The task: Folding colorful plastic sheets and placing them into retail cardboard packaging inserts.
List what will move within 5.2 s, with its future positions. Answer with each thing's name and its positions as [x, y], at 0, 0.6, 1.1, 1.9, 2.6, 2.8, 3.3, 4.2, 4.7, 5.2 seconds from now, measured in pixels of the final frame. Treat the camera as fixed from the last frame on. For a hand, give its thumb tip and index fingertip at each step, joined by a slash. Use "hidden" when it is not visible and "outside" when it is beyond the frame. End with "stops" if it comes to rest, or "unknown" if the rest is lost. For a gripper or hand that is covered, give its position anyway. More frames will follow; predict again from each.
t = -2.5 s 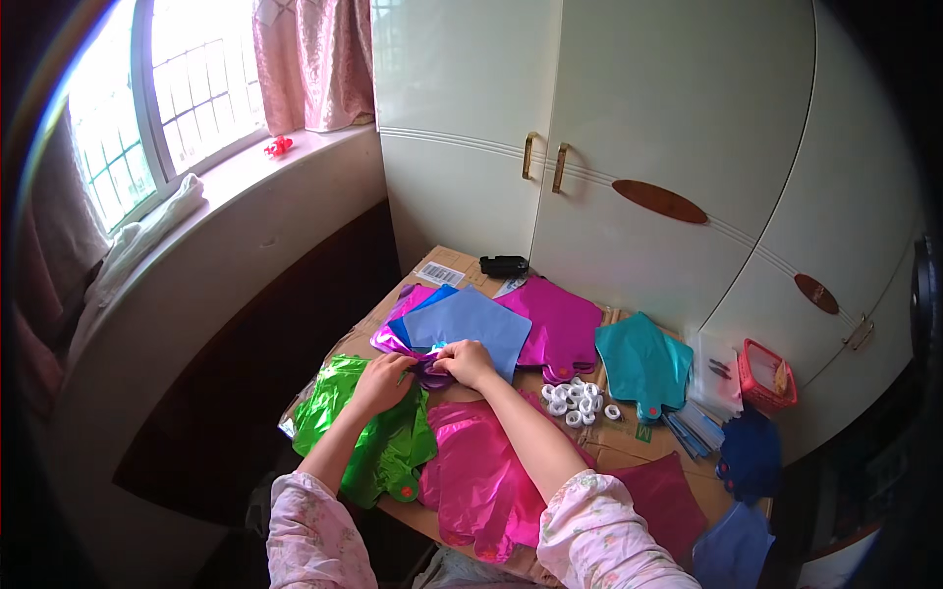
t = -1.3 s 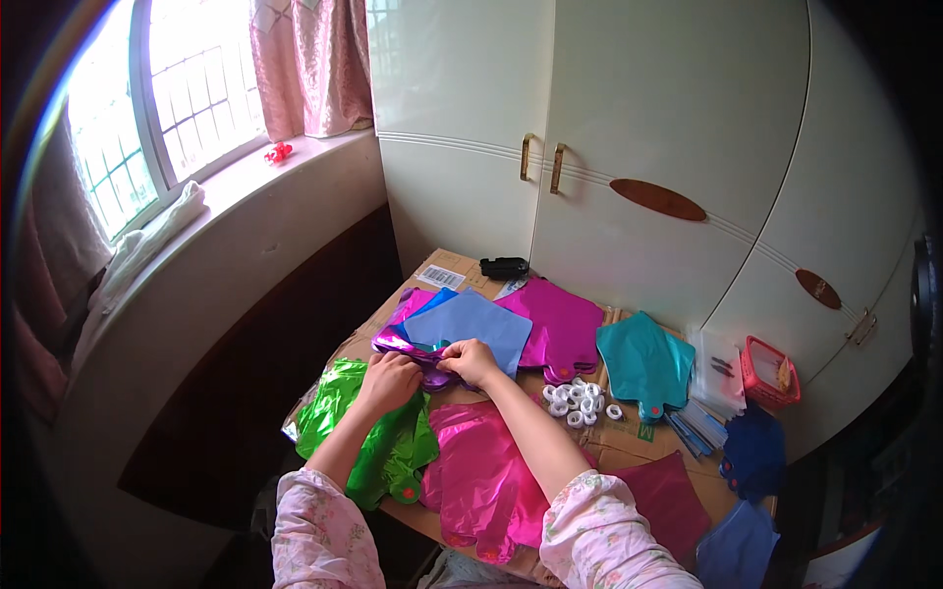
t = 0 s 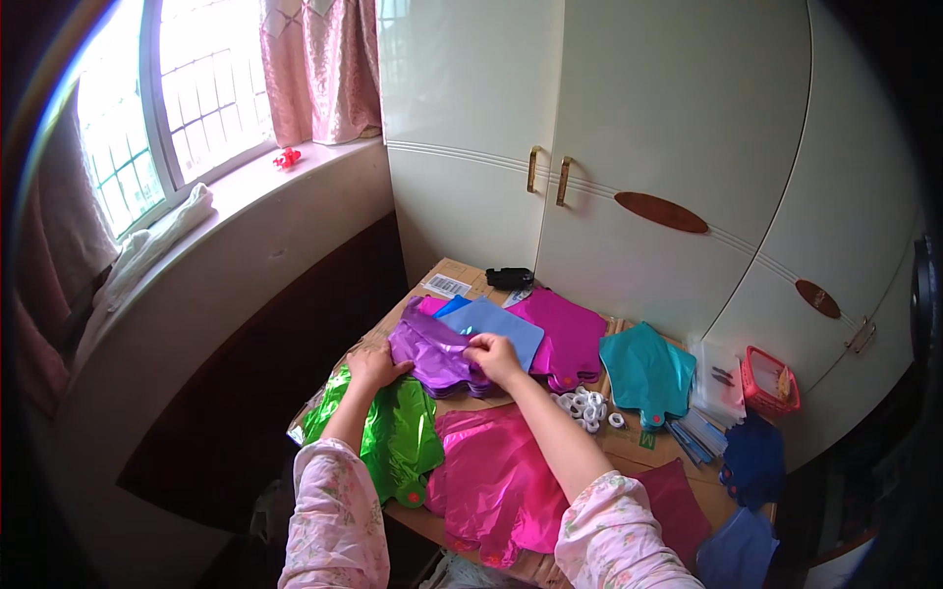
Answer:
stack of star-shaped foil sheets, blue on top: [474, 333] [521, 234] [401, 421] [382, 431] [380, 428] [379, 426] [400, 344] [652, 538] [619, 536] [631, 537]
left hand: [414, 365]/[386, 345] [400, 371]/[380, 347] [364, 438]/[366, 420] [352, 432]/[350, 413] [357, 494]/[353, 487] [351, 477]/[348, 466] [341, 458]/[318, 430] [590, 587]/[599, 553] [563, 571]/[572, 553] [574, 565]/[591, 551]
right hand: [464, 350]/[468, 346] [499, 284]/[497, 281] [391, 480]/[401, 482] [380, 503]/[384, 496] [373, 484]/[375, 473] [374, 482]/[378, 470] [439, 372]/[444, 375] outside outside [693, 568]/[695, 550]

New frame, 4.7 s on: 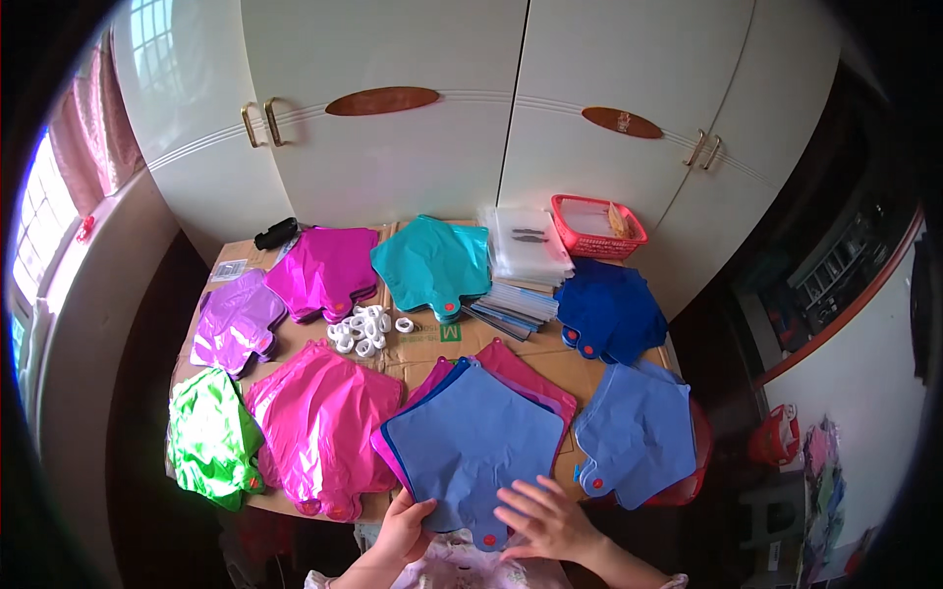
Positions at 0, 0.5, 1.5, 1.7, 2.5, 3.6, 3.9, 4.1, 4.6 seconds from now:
stack of star-shaped foil sheets, blue on top: [474, 445] [485, 442] [490, 436] [491, 438] [488, 455] [491, 463] [494, 464] [486, 461] [484, 464]
left hand: [432, 501]/[433, 480] [438, 492]/[447, 471] [434, 487]/[423, 450] [432, 495]/[425, 462] [474, 531]/[505, 536] [482, 519]/[512, 537] [495, 527]/[512, 539] [495, 526]/[513, 538] [497, 544]/[506, 552]
right hand: [501, 554]/[500, 509] [580, 452]/[568, 434] [525, 388]/[537, 372] [517, 388]/[521, 378] [479, 365]/[477, 357] [481, 371]/[493, 377] [486, 373]/[507, 376] [476, 373]/[498, 383] [473, 374]/[483, 376]

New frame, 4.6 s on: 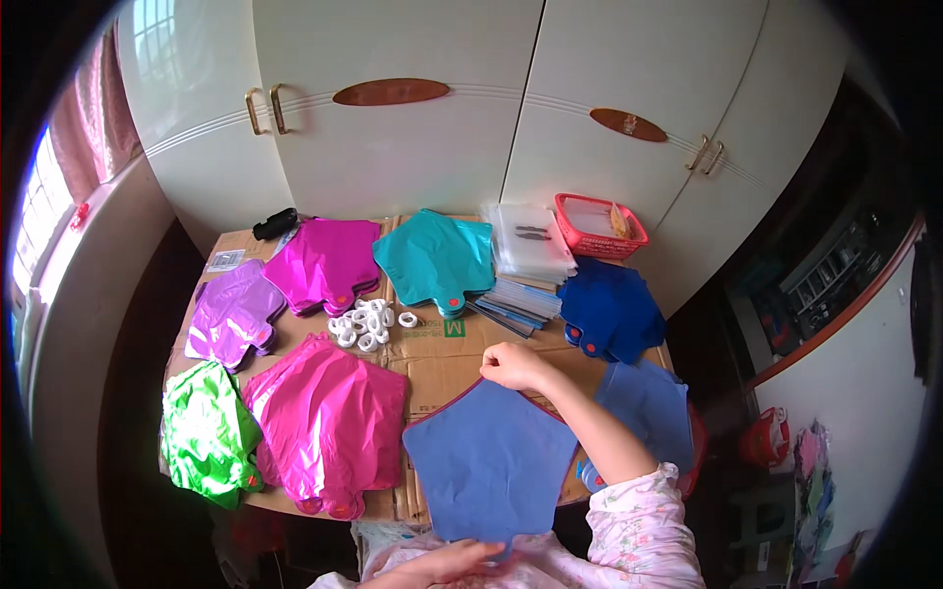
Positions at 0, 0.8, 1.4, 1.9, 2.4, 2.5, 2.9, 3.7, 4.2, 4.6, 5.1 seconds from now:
stack of star-shaped foil sheets, blue on top: [488, 461] [495, 464] [493, 463] [494, 462] [491, 449] [489, 445] [488, 442] [486, 451] [485, 450] [487, 450] [492, 464]
right hand: [477, 370]/[488, 372] [488, 381]/[496, 377] [487, 380]/[494, 377] [486, 380]/[493, 376] [486, 362]/[493, 356] [484, 360]/[491, 353] [482, 357]/[489, 352] [479, 356]/[484, 360] [470, 359]/[491, 367] [478, 363]/[485, 367] [477, 379]/[486, 380]

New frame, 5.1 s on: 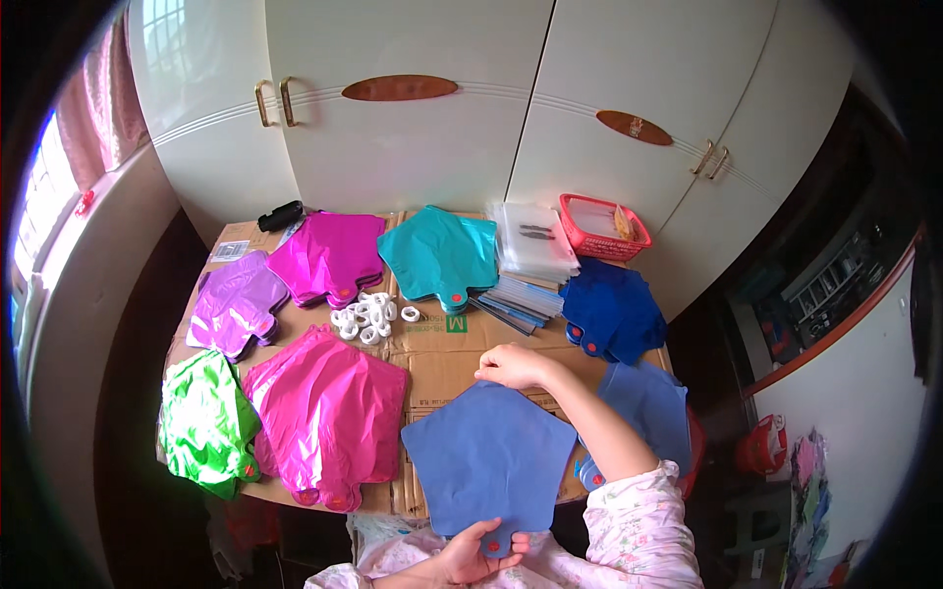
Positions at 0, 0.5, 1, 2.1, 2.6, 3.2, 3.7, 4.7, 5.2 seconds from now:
stack of star-shaped foil sheets, blue on top: [488, 461] [488, 452] [486, 441] [479, 407] [479, 408] [483, 408] [499, 406] [484, 412] [497, 409]
left hand: [499, 516]/[517, 533] [495, 511]/[510, 525] [494, 500]/[506, 513] [486, 478]/[500, 491] [448, 457]/[453, 453] [431, 400]/[413, 405] [469, 413]/[460, 413] [421, 384]/[403, 396] [463, 405]/[452, 403]
right hand: [475, 375]/[484, 377] [482, 363]/[492, 370] [482, 352]/[489, 355] [470, 409]/[468, 383] [469, 408]/[464, 383] [465, 412]/[458, 383] [469, 413]/[463, 377] [455, 409]/[448, 371] [465, 409]/[455, 376]

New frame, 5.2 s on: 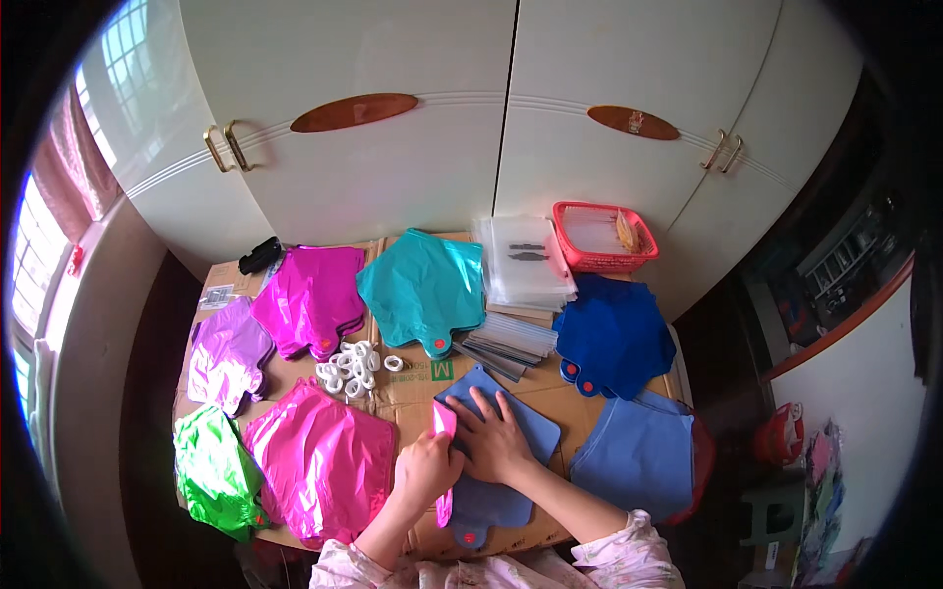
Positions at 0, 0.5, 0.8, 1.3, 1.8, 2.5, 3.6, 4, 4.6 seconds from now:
left hand: [454, 451]/[444, 448] [461, 452]/[452, 445] [468, 455]/[457, 447] [442, 472]/[451, 440] [444, 468]/[456, 437] [449, 469]/[458, 432] [453, 494]/[460, 425] [460, 526]/[460, 451] [456, 490]/[452, 409]
right hand: [459, 451]/[447, 418] [467, 437]/[460, 413] [466, 426]/[474, 420] [473, 423]/[478, 419] [476, 424]/[479, 422] [468, 458]/[472, 435] stops

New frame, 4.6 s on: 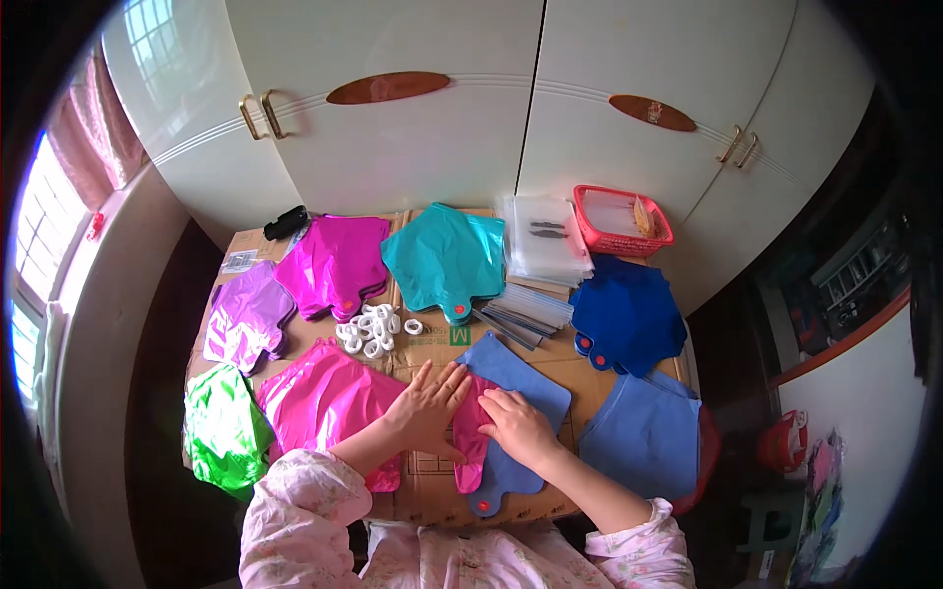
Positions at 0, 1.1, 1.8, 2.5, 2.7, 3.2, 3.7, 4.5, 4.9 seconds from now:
stack of star-shaped foil sheets, blue on top: [505, 421] [505, 419] [504, 425] [508, 426] [503, 424] [486, 422] stops
left hand: [464, 457]/[466, 376] [459, 459]/[467, 385] [462, 463]/[485, 400] [474, 476]/[500, 413] [471, 475]/[491, 407] [476, 477]/[488, 407] [475, 402]/[466, 398] [460, 397]/[458, 391] [456, 401]/[454, 393]
right hand: [482, 430]/[484, 399] [473, 494]/[463, 476] [494, 465]/[490, 459] [543, 397]/[557, 384] [530, 422]/[553, 409] [494, 460]/[519, 420] [493, 462]/[508, 429] [494, 465]/[492, 441] [491, 468]/[485, 445]

